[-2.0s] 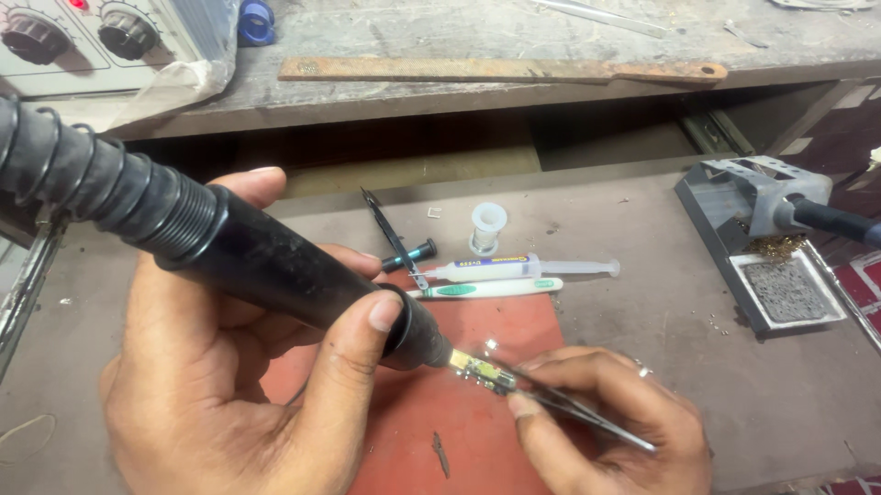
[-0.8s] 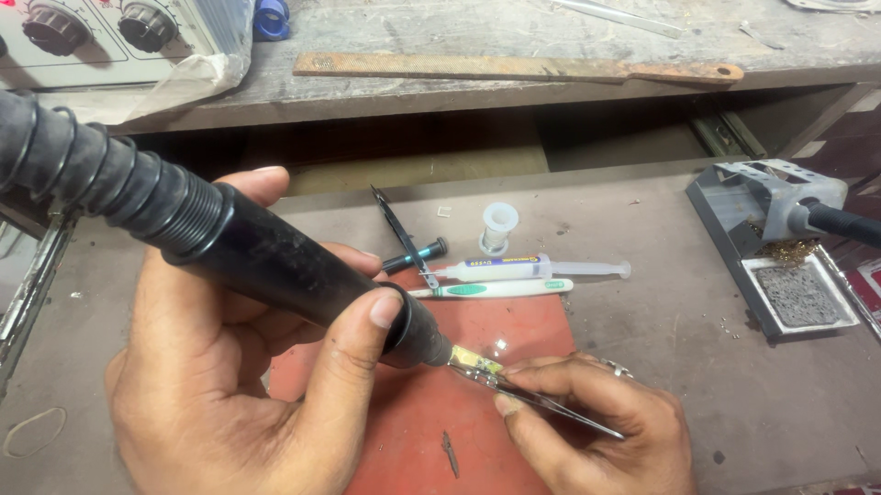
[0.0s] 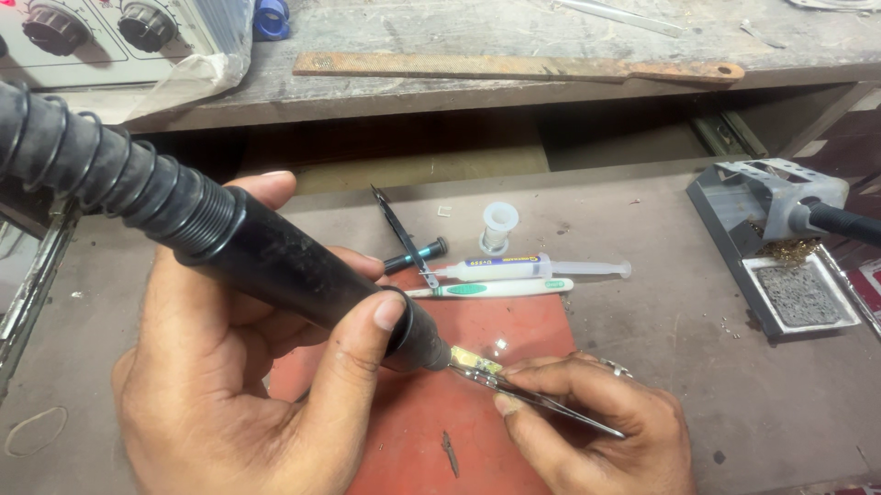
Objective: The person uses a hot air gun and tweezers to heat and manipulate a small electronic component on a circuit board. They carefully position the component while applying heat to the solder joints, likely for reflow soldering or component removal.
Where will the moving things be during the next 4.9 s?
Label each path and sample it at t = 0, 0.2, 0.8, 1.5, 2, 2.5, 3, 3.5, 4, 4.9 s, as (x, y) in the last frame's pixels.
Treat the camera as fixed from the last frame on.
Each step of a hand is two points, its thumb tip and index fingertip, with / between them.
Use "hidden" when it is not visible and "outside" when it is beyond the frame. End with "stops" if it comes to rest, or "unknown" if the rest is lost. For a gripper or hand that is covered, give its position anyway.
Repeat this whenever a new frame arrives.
right hand: (515, 410)/(514, 384) (514, 410)/(513, 385) (513, 410)/(513, 387) (513, 411)/(512, 385) (514, 409)/(513, 386) (514, 410)/(513, 385) (512, 412)/(513, 386) (512, 410)/(514, 387) (512, 409)/(514, 387) (528, 404)/(533, 378)

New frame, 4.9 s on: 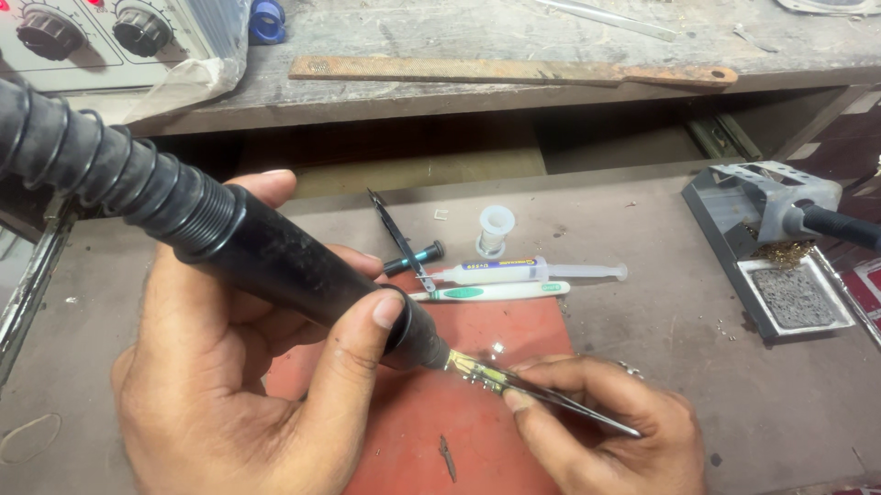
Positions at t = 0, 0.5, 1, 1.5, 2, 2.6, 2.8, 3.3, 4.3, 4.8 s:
black hot air gun: (267, 253) (281, 244) (286, 247) (291, 247) (291, 249) (292, 250) stops
metal tweezers: (551, 396) (564, 385) (563, 383) (574, 400) (569, 404) stops
left hand: (372, 295)/(271, 180) (394, 290)/(290, 166) (401, 293)/(295, 171) (399, 297)/(301, 174) (398, 297)/(301, 177) (398, 298)/(302, 179) (397, 300)/(306, 182) (403, 302)/(308, 184) (406, 301)/(311, 185) unknown
right hand: (525, 407)/(531, 381) (536, 389)/(535, 369) (537, 388)/(544, 360) (545, 407)/(546, 383) stops

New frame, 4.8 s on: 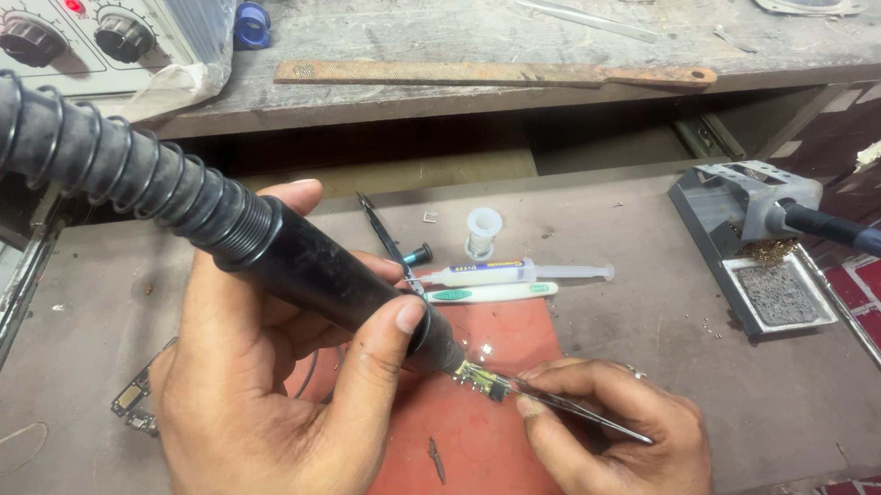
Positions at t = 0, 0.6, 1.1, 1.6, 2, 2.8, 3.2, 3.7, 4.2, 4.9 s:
metal tweezers: (560, 401) (557, 401) (559, 401) (568, 401) (594, 396) (584, 395) (598, 393) (590, 392) (594, 387) (595, 386)
right hand: (536, 410)/(534, 385) (534, 413)/(534, 391) (534, 411)/(533, 388) (543, 411)/(545, 387) (562, 403)/(569, 381) (559, 406)/(566, 382) (568, 400)/(577, 382) (562, 407)/(566, 380) (569, 402)/(572, 371) (565, 399)/(575, 369)

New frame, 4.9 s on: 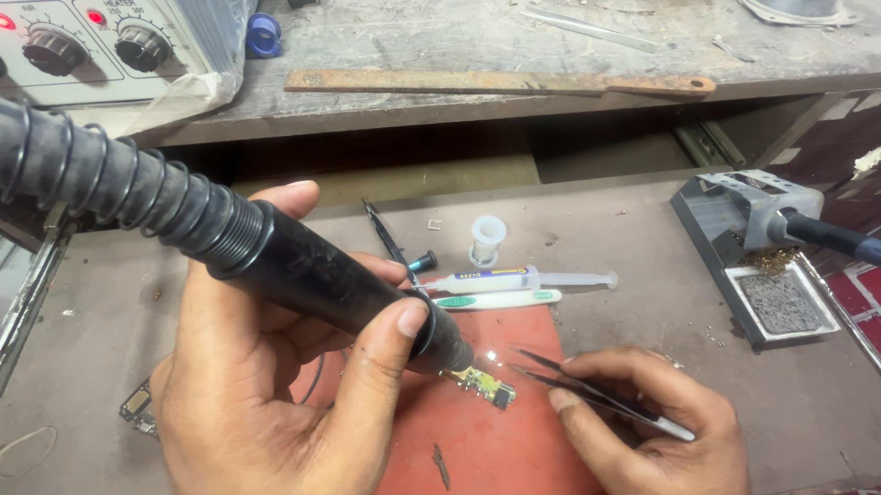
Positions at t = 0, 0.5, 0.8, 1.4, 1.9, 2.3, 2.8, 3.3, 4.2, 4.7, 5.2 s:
metal tweezers: (600, 393) (602, 386) (601, 385) (595, 378) (616, 375) (660, 349) (656, 355) (635, 385) (589, 378) (583, 379) (574, 384)
right hand: (569, 406)/(580, 376) (568, 389)/(582, 366) (571, 391)/(580, 363) (550, 385)/(554, 363) (554, 376)/(564, 340) (595, 356)/(603, 339) (598, 354)/(593, 341) (575, 389)/(581, 362) (564, 393)/(572, 367) (552, 393)/(565, 371) (545, 400)/(555, 379)

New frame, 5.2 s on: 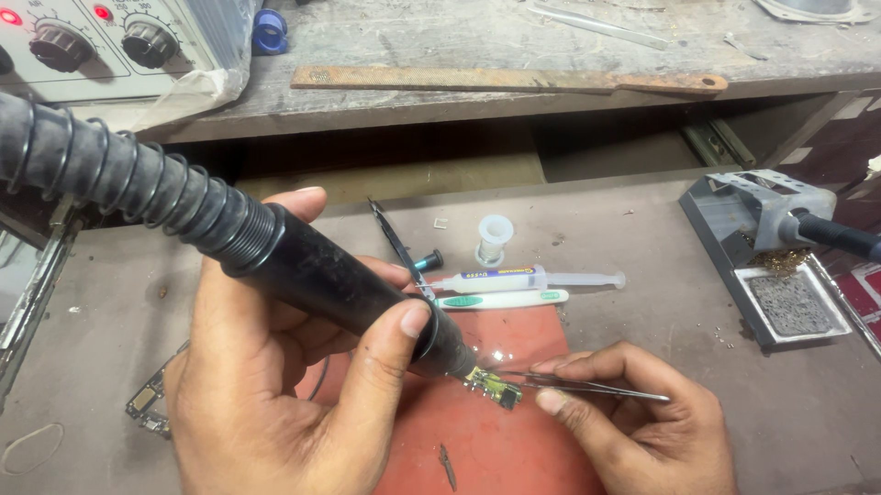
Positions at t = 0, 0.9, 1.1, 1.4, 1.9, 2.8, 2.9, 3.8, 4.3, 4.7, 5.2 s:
black hot air gun: (299, 264) (297, 267) (295, 269) (295, 268) (296, 268) (302, 261) (302, 265) (315, 271) (331, 277) stops
metal tweezers: (580, 385) (578, 385) (577, 386) (578, 385) (605, 385) (620, 380) (611, 381) (609, 403) (599, 404) stops
right hand: (550, 401)/(561, 380) (547, 400)/(558, 379) (548, 400)/(555, 379) (547, 399)/(559, 379) (578, 397)/(582, 380) (598, 392)/(606, 368) (588, 397)/(596, 372) (577, 417)/(588, 393) (573, 420)/(579, 396) stops

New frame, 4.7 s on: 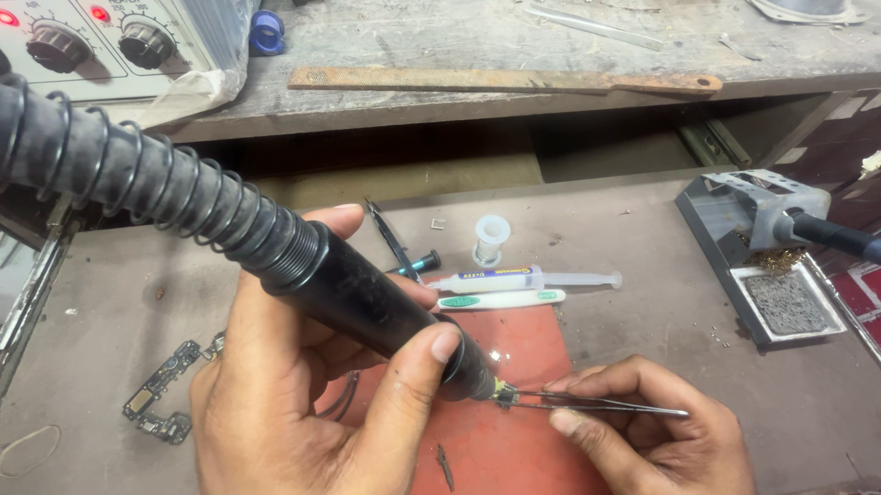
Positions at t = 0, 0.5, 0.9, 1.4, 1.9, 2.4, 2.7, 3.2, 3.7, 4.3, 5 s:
black hot air gun: (332, 281) (331, 284) (330, 285) (327, 283) (333, 278) (333, 278) (325, 279) (321, 284) (300, 296) (295, 293) (304, 299)
metal tweezers: (597, 403) (596, 404) (596, 404) (599, 404) (599, 401) (601, 402) (602, 401) (602, 398) (605, 390) (637, 370) (634, 378)
left hand: (433, 327)/(350, 218) (430, 330)/(348, 220) (430, 330)/(348, 220) (426, 330)/(345, 221) (431, 330)/(350, 220) (431, 333)/(346, 218) (426, 329)/(338, 221) (430, 333)/(339, 234) (414, 334)/(324, 241) (405, 329)/(321, 239) (418, 330)/(330, 247)
right hand: (569, 418)/(575, 395) (568, 419)/(575, 396) (569, 418)/(576, 398) (571, 418)/(577, 397) (568, 418)/(575, 394) (568, 418)/(577, 391) (570, 417)/(579, 391) (571, 412)/(581, 388) (578, 402)/(584, 385) (610, 378)/(617, 360) (603, 386)/(612, 360)

